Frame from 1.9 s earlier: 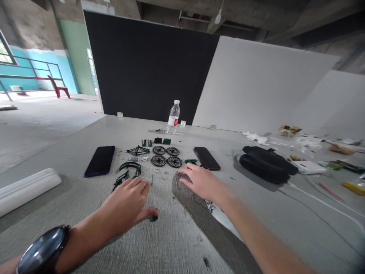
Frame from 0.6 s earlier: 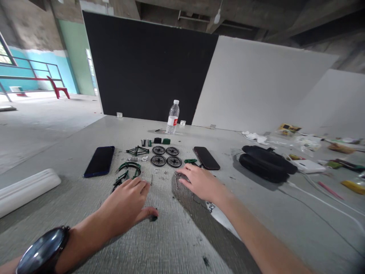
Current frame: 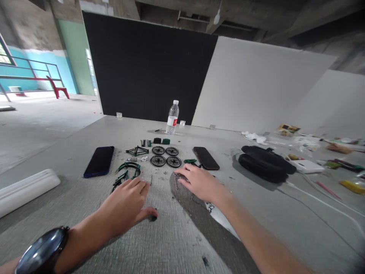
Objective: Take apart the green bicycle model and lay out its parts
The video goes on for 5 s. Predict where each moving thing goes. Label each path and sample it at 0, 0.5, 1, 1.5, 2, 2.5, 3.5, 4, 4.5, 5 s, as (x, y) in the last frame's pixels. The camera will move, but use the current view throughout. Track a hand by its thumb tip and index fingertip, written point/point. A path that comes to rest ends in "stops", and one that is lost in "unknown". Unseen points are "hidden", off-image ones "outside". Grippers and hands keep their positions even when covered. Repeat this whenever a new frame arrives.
right hand: (181, 178)/(174, 172) (181, 179)/(177, 174) (186, 174)/(179, 173) (187, 175)/(186, 178) (181, 174)/(173, 175) (183, 175)/(178, 177) (182, 175)/(175, 175) (182, 174)/(174, 174) (183, 175)/(174, 174) (190, 173)/(181, 174)

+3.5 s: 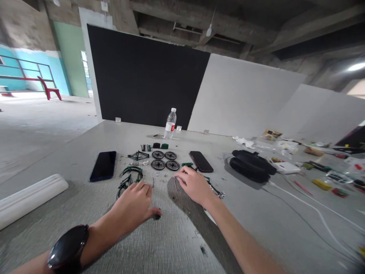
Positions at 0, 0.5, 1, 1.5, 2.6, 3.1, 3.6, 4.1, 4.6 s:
left hand: (160, 211)/(152, 195) (160, 212)/(152, 195) (159, 212)/(152, 194) (159, 209)/(151, 194) (159, 210)/(152, 194) (161, 208)/(152, 195) (162, 206)/(149, 198) (156, 201)/(146, 197) (158, 207)/(152, 191)
right hand: (181, 177)/(174, 178) (181, 176)/(174, 176) (182, 177)/(173, 176) (188, 175)/(180, 176) (189, 177)/(180, 179) (185, 182)/(186, 183) (186, 174)/(183, 177) (163, 184)/(160, 189) (165, 187)/(157, 190)

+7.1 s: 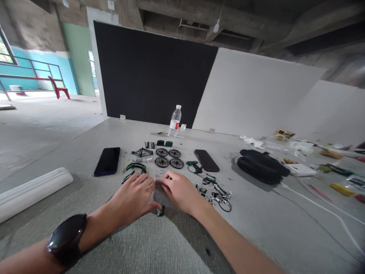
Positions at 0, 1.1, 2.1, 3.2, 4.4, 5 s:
left hand: (160, 206)/(154, 186) (160, 209)/(155, 192) (164, 220)/(163, 215) (163, 222)/(163, 215) (164, 222)/(167, 212) (165, 223)/(169, 212)
right hand: (164, 184)/(156, 181) (181, 171)/(172, 169) (189, 185)/(178, 186) (187, 185)/(177, 186) (202, 177)/(202, 182) (198, 179)/(201, 184)

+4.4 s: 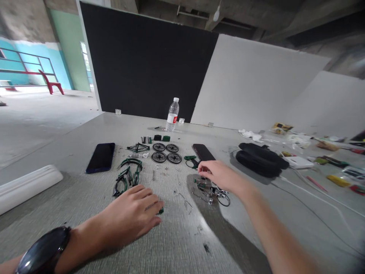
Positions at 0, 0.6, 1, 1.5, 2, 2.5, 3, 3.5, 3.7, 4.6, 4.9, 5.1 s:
left hand: (161, 219)/(164, 209) (161, 220)/(166, 209) (163, 219)/(166, 208) (160, 220)/(165, 208) (160, 220)/(165, 208) (160, 220)/(165, 208) (160, 220)/(165, 207) (161, 220)/(165, 207) (162, 219)/(166, 207) (166, 227)/(167, 204) stops
right hand: (201, 172)/(201, 176) (196, 174)/(200, 178) (189, 163)/(189, 167) (188, 174)/(192, 176) (184, 177)/(188, 176) (180, 178)/(184, 175) (178, 177)/(183, 175) (183, 171)/(187, 172) (196, 164)/(198, 168) (198, 170)/(199, 175) (173, 172)/(168, 173) (163, 177)/(160, 180)

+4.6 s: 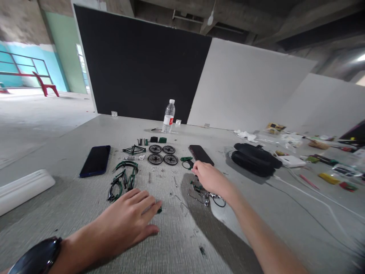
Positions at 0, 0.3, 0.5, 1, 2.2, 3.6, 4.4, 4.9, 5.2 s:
left hand: (162, 229)/(163, 206) (161, 229)/(163, 207) (161, 228)/(160, 208) (159, 228)/(159, 209) (154, 210)/(157, 199) (153, 202)/(150, 206) (149, 196)/(154, 198) (161, 181)/(161, 180) (157, 171)/(154, 174)
right hand: (194, 171)/(195, 176) (169, 173)/(164, 175) (159, 179)/(156, 182) (161, 183)/(161, 180) (166, 180)/(167, 187) (176, 171)/(174, 173) (189, 175)/(188, 177) (177, 167)/(172, 167) (163, 176)/(160, 171)

